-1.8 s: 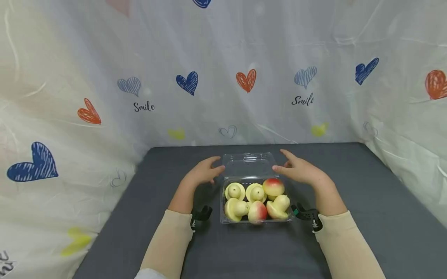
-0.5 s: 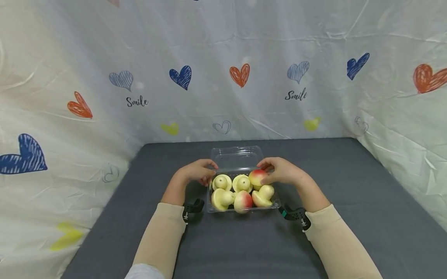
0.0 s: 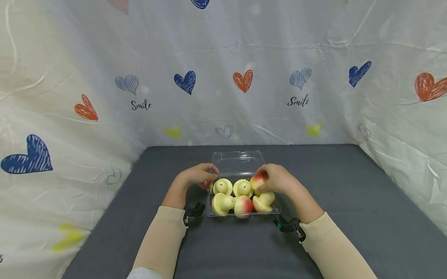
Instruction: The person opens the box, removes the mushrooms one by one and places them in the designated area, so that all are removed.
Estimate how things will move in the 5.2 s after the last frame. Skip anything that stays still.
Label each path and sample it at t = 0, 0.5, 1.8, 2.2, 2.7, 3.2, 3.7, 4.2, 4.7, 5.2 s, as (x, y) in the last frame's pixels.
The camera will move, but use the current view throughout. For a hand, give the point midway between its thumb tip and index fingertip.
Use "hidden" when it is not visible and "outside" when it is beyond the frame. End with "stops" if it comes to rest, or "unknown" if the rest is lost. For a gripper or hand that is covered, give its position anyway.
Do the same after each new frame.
yellow toy mushroom with red cap: (258, 183) (260, 180) (258, 171) (263, 165) (275, 159) (287, 155) (295, 153) (297, 154) (296, 157) (293, 161)
right hand: (256, 182) (258, 179) (256, 167) (261, 160) (274, 153) (287, 148) (295, 147) (298, 147) (297, 150) (294, 154)

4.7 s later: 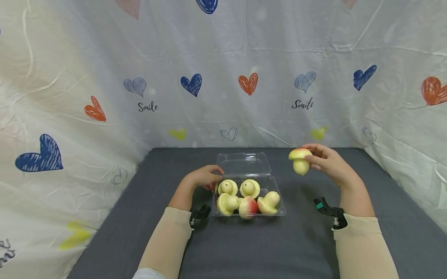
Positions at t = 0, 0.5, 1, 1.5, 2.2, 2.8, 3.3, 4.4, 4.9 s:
yellow toy mushroom with red cap: (300, 160) (298, 164) (293, 168) (293, 171) (292, 177) (289, 176) (286, 172) stops
right hand: (301, 153) (298, 157) (293, 160) (292, 163) (292, 171) (290, 172) (287, 169) (296, 151) (274, 155)

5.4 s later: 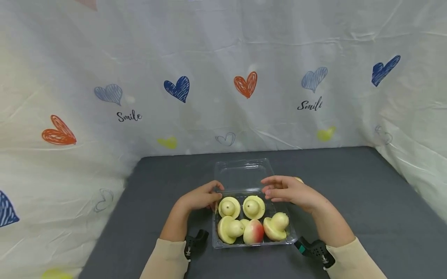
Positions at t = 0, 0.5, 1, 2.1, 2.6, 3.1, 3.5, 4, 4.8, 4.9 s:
right hand: (263, 188) (258, 195) (253, 202) (253, 206) (252, 201) (252, 199) (253, 199) (253, 200) (255, 196) (255, 196)

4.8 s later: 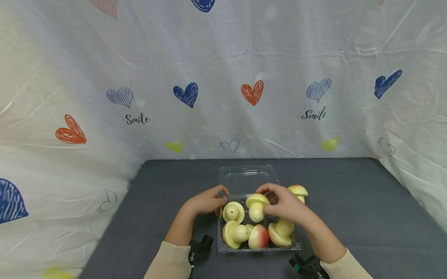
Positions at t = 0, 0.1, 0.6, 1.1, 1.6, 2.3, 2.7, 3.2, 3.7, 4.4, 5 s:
yellow toy mushroom with red cap: (257, 207) (258, 206) (265, 200) (271, 198) (277, 196) (288, 192) (293, 190) (301, 187) (309, 186) (315, 185) (316, 185)
right hand: (259, 202) (259, 201) (267, 197) (273, 193) (279, 191) (289, 187) (294, 185) (303, 183) (310, 181) (315, 180) (317, 180)

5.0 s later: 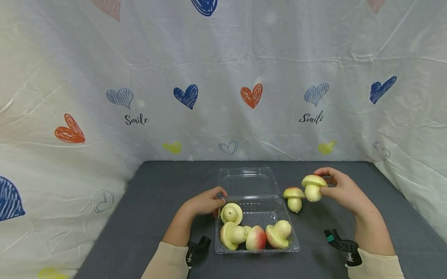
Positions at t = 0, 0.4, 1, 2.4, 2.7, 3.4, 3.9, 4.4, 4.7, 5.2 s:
yellow toy mushroom with red cap: (314, 187) (314, 188) (316, 190) (312, 197) stops
right hand: (314, 182) (315, 182) (316, 184) (312, 194) (312, 193) (306, 183) (302, 180) (297, 185) (289, 191) (279, 203)

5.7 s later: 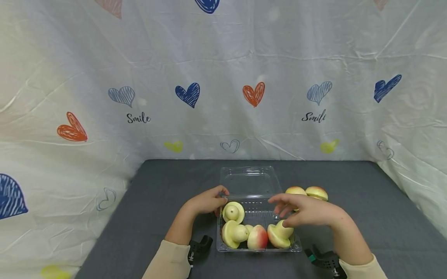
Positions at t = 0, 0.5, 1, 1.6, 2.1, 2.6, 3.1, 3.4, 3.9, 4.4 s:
yellow toy mushroom with red cap: (280, 234) (280, 234) (279, 235) (279, 232) (278, 224) (277, 220) (277, 213) (277, 211) (282, 207) (289, 203)
right hand: (273, 214) (272, 228) (272, 237) (273, 233) (272, 223) (269, 215) (270, 210) (271, 209) (278, 202) (283, 198)

